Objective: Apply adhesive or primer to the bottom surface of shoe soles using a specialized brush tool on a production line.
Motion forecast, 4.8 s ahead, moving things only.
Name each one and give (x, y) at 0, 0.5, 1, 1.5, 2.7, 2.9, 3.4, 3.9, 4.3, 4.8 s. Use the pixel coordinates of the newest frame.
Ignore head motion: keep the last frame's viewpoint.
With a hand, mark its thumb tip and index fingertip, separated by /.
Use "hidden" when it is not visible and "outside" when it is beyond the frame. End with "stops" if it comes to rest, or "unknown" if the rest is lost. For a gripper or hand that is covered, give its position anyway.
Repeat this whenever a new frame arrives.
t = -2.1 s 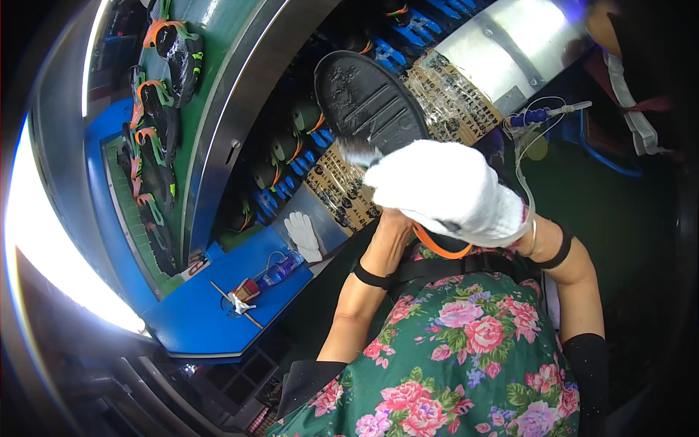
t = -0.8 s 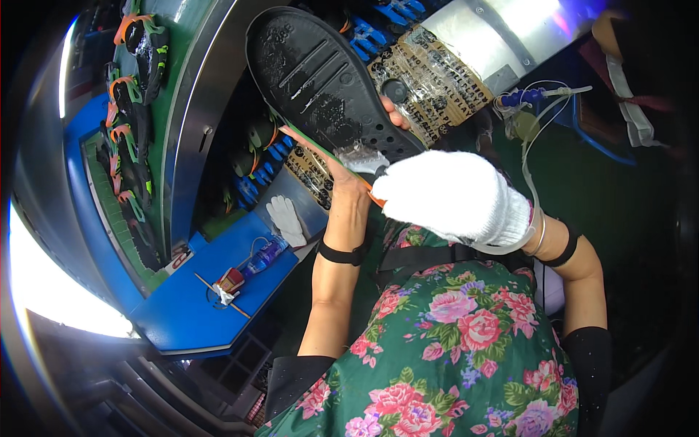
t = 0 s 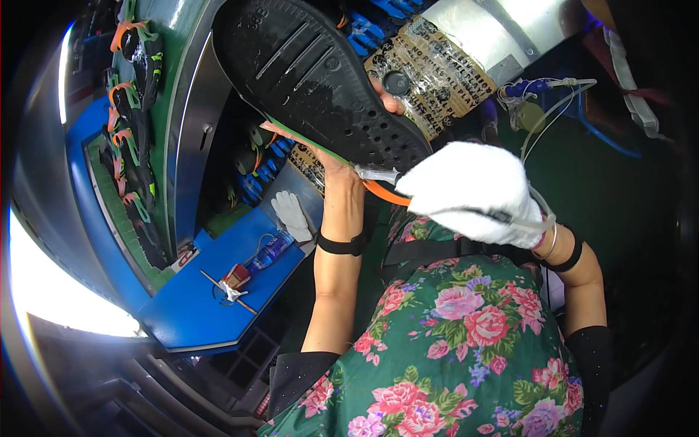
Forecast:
black shoe sole with orange and green trim: (325, 93) (321, 91) (323, 83) (336, 81) (417, 95) (414, 99) (423, 116) (401, 92) stops
glue brush with feed tube: (402, 180) (418, 175) (421, 176) (428, 166) (421, 190) (421, 199) (453, 110) (444, 96) (418, 50) (427, 47)
left hand: (259, 136)/(366, 77) (251, 132)/(358, 71) (253, 126)/(366, 71) (251, 125)/(372, 61) (336, 59)/(426, 67) (344, 57)/(429, 73) (412, 120)/(437, 118) (358, 117)/(435, 69) (361, 115)/(434, 83) (378, 116)/(442, 90)
right hand: (434, 209)/(418, 201) (442, 197)/(436, 190) (448, 202)/(438, 191) (458, 193)/(454, 185) (456, 219)/(439, 217) (454, 219)/(442, 218) (480, 135)/(461, 117) (479, 141)/(459, 120) (459, 114)/(428, 93) (468, 129)/(433, 84)

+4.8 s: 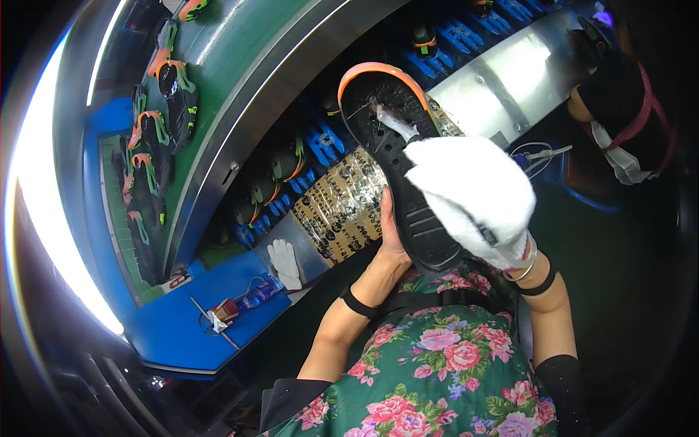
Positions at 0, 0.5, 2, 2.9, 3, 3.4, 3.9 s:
black shoe sole with orange and green trim: (399, 166) (397, 158) (365, 136) (435, 145) (436, 145) (436, 153) (421, 165)
glue brush with feed tube: (417, 141) (398, 182) (411, 232) (420, 227) (416, 242) (414, 255) (456, 146)
left hand: (375, 186)/(429, 166) (352, 181)/(409, 165) (313, 166)/(399, 122) (368, 147)/(417, 143) (379, 146)/(422, 144) (369, 155)/(406, 154) (381, 166)/(434, 161)
right hand: (440, 203)/(417, 170) (416, 223)/(399, 213) (436, 253)/(425, 240) (439, 262)/(424, 254) (436, 275)/(420, 269) (438, 278)/(423, 275) (472, 166)/(461, 158)

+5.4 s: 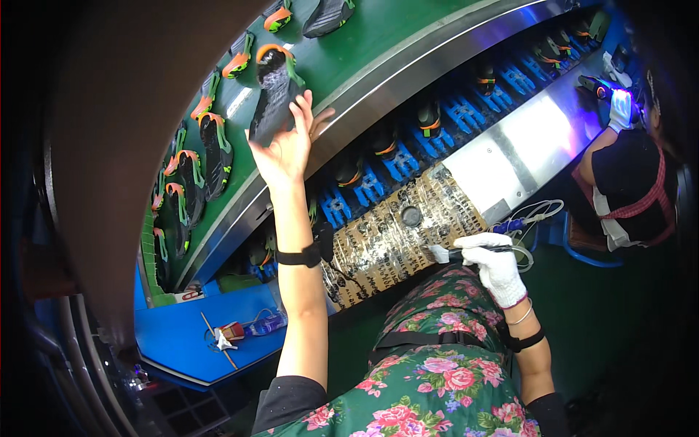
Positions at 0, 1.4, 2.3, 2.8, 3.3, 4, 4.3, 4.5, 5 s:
black shoe sole with orange and green trim: (329, 15) (322, 107) (421, 263) (425, 243) (417, 234) (415, 220) (408, 225) (406, 230) (404, 221)
glue brush with feed tube: (463, 252) (488, 239) (431, 231) (430, 185) (415, 215) (411, 235) (412, 248) (427, 233) (417, 264)
left hand: (247, 122)/(283, 91) (255, 164)/(241, 155) (373, 240)/(435, 241) (382, 234)/(429, 214) (376, 234)/(415, 212) (375, 238)/(421, 216) (368, 235)/(418, 217) (362, 231)/(421, 215) (355, 223)/(438, 225)
right hand: (469, 252)/(462, 242) (489, 242)/(489, 229) (439, 250)/(437, 231) (436, 235)/(425, 213) (432, 249)/(420, 232) (424, 266)/(408, 253) (425, 278)/(412, 266) (439, 269)/(426, 254) (435, 293)/(422, 281)

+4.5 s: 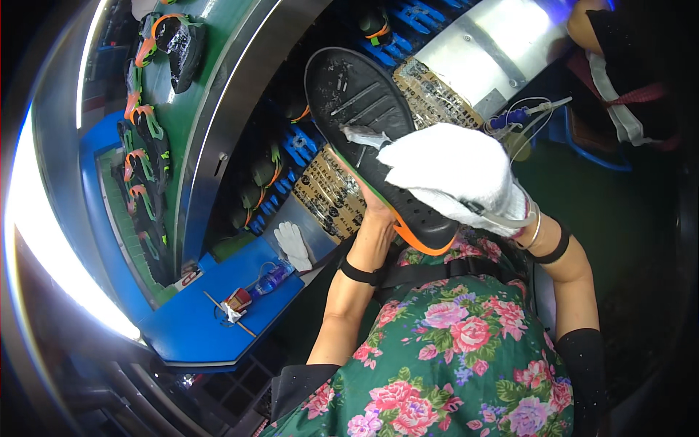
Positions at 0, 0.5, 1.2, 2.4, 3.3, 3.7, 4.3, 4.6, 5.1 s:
black shoe sole with orange and green trim: (374, 147) (363, 137) (342, 122) (333, 120) (355, 108) (361, 101) (394, 111) (417, 114) (402, 124)
glue brush with feed tube: (389, 146) (389, 187) (404, 182) (426, 191) (434, 191) (445, 181) (435, 215) (430, 207) (443, 154)
left hand: (326, 160)/(389, 126) (311, 154)/(409, 133) (276, 162)/(368, 103) (269, 166)/(369, 96) (276, 146)/(378, 81) (280, 143)/(390, 80) (309, 97)/(410, 78) (340, 89)/(427, 95) (375, 107)/(421, 112)
right hand: (417, 189)/(392, 174) (420, 218)/(399, 207) (431, 209)/(420, 197) (452, 215)/(444, 203) (460, 222)/(454, 211) (468, 207)/(464, 199) (464, 230)/(455, 222) (455, 235)/(438, 231) (463, 159)/(454, 150)

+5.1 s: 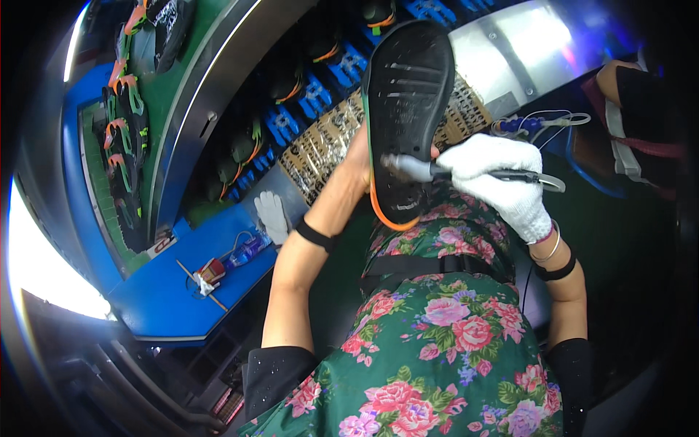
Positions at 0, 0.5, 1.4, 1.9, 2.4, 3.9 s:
black shoe sole with orange and green trim: (402, 120) (399, 138) (408, 114) (390, 117) (381, 92) (376, 95)
glue brush with feed tube: (441, 172) (439, 156) (398, 118) (425, 100) (394, 139) (402, 219)
left hand: (377, 96)/(425, 112) (352, 137)/(397, 130) (380, 139)/(437, 128) (344, 129)/(410, 103) (328, 103)/(410, 74) (309, 95)/(415, 75)
right hand: (460, 181)/(453, 170) (457, 187)/(446, 174) (431, 183)/(400, 152) (444, 164)/(426, 133) (411, 187)/(389, 167) (430, 243)/(418, 235)

